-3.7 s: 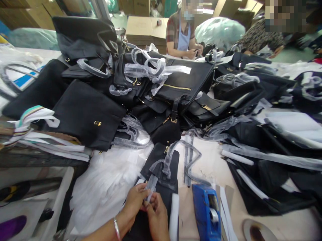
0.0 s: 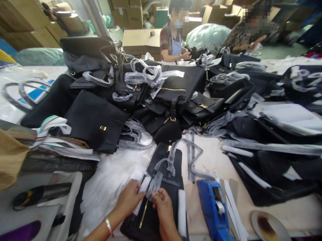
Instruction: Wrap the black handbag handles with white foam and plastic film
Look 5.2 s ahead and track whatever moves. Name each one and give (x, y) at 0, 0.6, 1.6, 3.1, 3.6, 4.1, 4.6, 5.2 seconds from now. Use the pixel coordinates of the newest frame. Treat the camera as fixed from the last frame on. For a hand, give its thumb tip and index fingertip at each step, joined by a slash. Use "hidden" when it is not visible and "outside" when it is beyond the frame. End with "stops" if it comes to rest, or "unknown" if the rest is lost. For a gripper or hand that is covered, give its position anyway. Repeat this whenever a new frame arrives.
plastic-wrapped black bag strap: (155, 185) (153, 184) (153, 186) (153, 197) (150, 199) (152, 197) (154, 195) (153, 192)
white foam piece: (142, 192) (142, 195) (146, 193) (147, 202) (146, 201) (148, 200) stops
left hand: (141, 192)/(140, 190) (146, 193)/(143, 191) (152, 187)/(153, 192) (154, 200)/(151, 200) (153, 198)/(151, 201) unknown
right hand: (153, 192)/(152, 191) (148, 193)/(148, 192) (147, 199)/(147, 194) unknown

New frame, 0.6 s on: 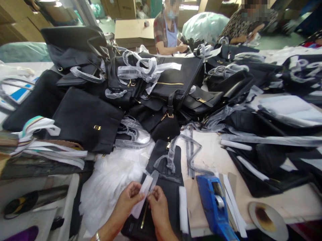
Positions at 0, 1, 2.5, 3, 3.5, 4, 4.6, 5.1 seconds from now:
plastic-wrapped black bag strap: (153, 183) (152, 185) (153, 197) (150, 199) (152, 197) (154, 195) (152, 192) (153, 192)
white foam piece: (142, 196) (145, 194) (147, 201) (146, 201) (148, 200) (149, 200) (148, 199) (148, 197)
left hand: (146, 194)/(142, 191) (151, 187)/(152, 192) (154, 200)/(151, 200) (153, 198)/(151, 201) unknown

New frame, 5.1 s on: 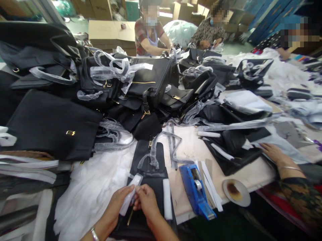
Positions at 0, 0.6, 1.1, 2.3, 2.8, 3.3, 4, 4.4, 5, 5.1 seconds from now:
brown and white paper strip: (211, 178) hidden hidden hidden (206, 183) (207, 181) (154, 189) (145, 192) (145, 189) (145, 189)
left hand: (136, 186)/(138, 195) (135, 186)/(138, 193) (136, 186)/(137, 189) (133, 185)/(133, 185) (135, 185)/(138, 187) (134, 186)/(137, 187) (130, 184)/(135, 190) stops
right hand: (137, 185)/(138, 193) (143, 188)/(143, 194) (177, 181)/(174, 185) (221, 185)/(220, 188) (209, 186)/(209, 186) (206, 180)/(206, 182) (160, 192)/(159, 196) (150, 193)/(149, 195) (149, 191)/(148, 192) (149, 190)/(147, 191)

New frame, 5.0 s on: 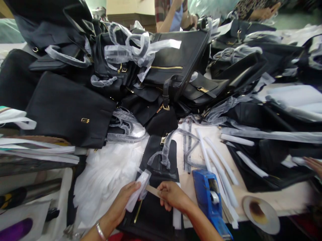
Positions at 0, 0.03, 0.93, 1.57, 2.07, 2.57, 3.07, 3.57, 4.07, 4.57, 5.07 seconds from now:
plastic-wrapped black bag strap: (143, 188) (143, 188) (143, 182) (144, 182) (143, 182) (143, 182) (143, 182) (144, 179) stops
brown and white paper strip: (154, 191) (154, 192) (151, 192) (148, 187) (146, 186) (154, 194) (150, 187) (143, 179) (140, 178) (137, 177) (138, 177)
left hand: (141, 184)/(143, 189) (142, 184)/(144, 189) (142, 182)/(144, 187) (144, 181)/(143, 185) (143, 181)/(144, 183) (145, 182)/(146, 181) (145, 183)/(145, 181) (144, 184)/(143, 178) (144, 183)/(143, 177) (139, 180)/(142, 178) (141, 183)/(141, 181)
right hand: (159, 194)/(157, 194) (158, 193)/(157, 194) (143, 186)/(143, 185) (142, 181)/(141, 183) (144, 183)/(145, 182) (147, 183)/(152, 184) (148, 187)/(149, 187) (147, 182)/(147, 186) (144, 180)/(146, 184) (142, 179)/(145, 182) (141, 180)/(148, 183)

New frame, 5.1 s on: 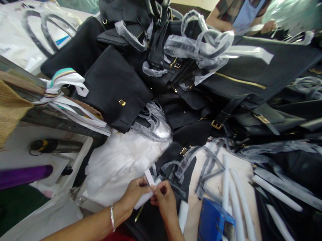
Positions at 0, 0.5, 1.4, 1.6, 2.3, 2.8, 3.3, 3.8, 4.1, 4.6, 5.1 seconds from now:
white foam piece: (146, 196) (146, 196) (147, 195) (147, 195) (148, 194) (149, 194) (149, 195) (152, 190) stops
brown and white paper strip: (150, 179) (150, 180) (148, 182) (149, 182) (147, 180) (147, 181) (149, 184) (153, 188) (155, 190) stops
left hand: (154, 189)/(153, 186) (154, 188)/(155, 183) (153, 185)/(154, 184) (150, 188)/(153, 186) (152, 180)/(152, 185) (151, 183)/(152, 187) (150, 186)/(153, 188) (151, 194)/(154, 186) (151, 193)/(155, 187) (152, 193)/(156, 188) (150, 191)/(153, 185)
right hand: (154, 185)/(158, 190) (153, 187)/(153, 183) (153, 185)/(158, 180) (153, 184)/(161, 178) (152, 182)/(160, 177) (153, 185)/(159, 178) (152, 186)/(159, 178) (154, 187)/(160, 181) (156, 181)/(160, 183) (156, 188)/(156, 196) (157, 190)/(157, 197)

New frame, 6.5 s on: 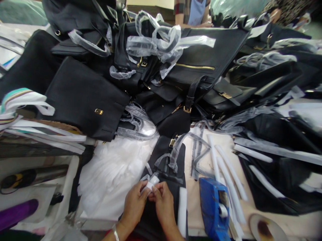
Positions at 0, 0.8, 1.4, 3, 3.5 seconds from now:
plastic-wrapped black bag strap: (151, 183) (150, 185) (153, 185) (150, 194) (151, 193)
white foam piece: (149, 187) (145, 194) stops
left hand: (149, 188)/(151, 183) (150, 187)/(149, 184) (154, 188)/(149, 188) (153, 189)/(149, 190) (151, 187)/(147, 190)
right hand: (155, 185)/(155, 190) (153, 186)/(154, 188) (150, 184)/(157, 186) outside outside

